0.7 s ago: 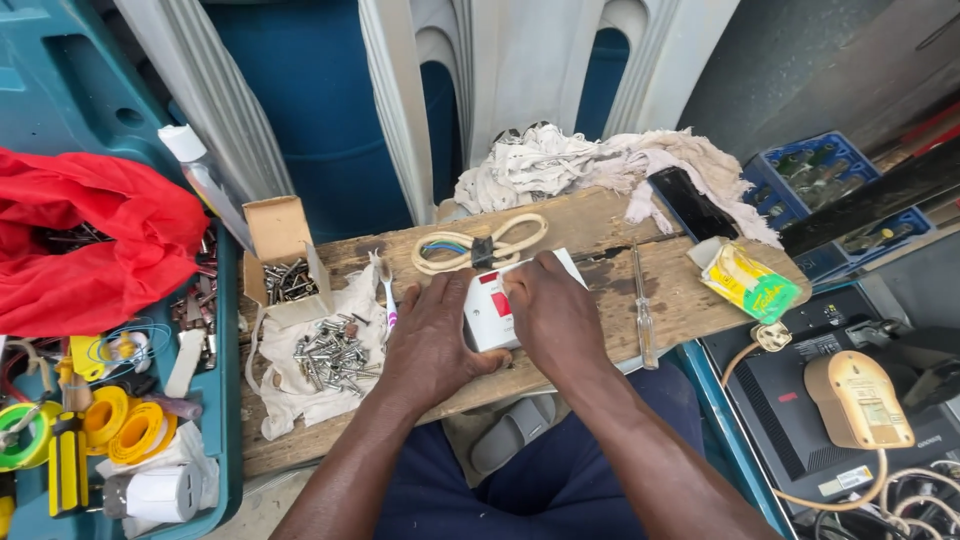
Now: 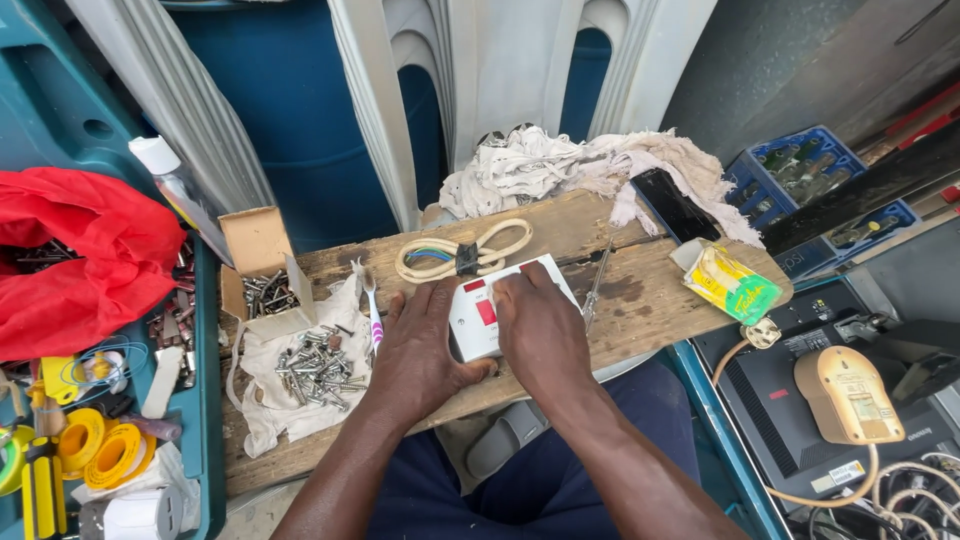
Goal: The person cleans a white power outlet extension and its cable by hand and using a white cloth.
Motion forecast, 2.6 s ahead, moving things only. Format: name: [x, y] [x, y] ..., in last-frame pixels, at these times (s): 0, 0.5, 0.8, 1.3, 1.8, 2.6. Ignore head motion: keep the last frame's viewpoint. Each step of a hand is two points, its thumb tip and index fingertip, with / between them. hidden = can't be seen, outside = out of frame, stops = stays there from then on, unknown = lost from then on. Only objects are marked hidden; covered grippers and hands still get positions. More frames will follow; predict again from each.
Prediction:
small white wiping cloth: [497, 288] [501, 317] [500, 309] [519, 275] [521, 280] [531, 268]
right hand: [501, 293]/[502, 295] [513, 322]/[509, 325] [509, 316]/[507, 319] [527, 283]/[524, 277] [529, 290]/[528, 285] [538, 274]/[534, 268]

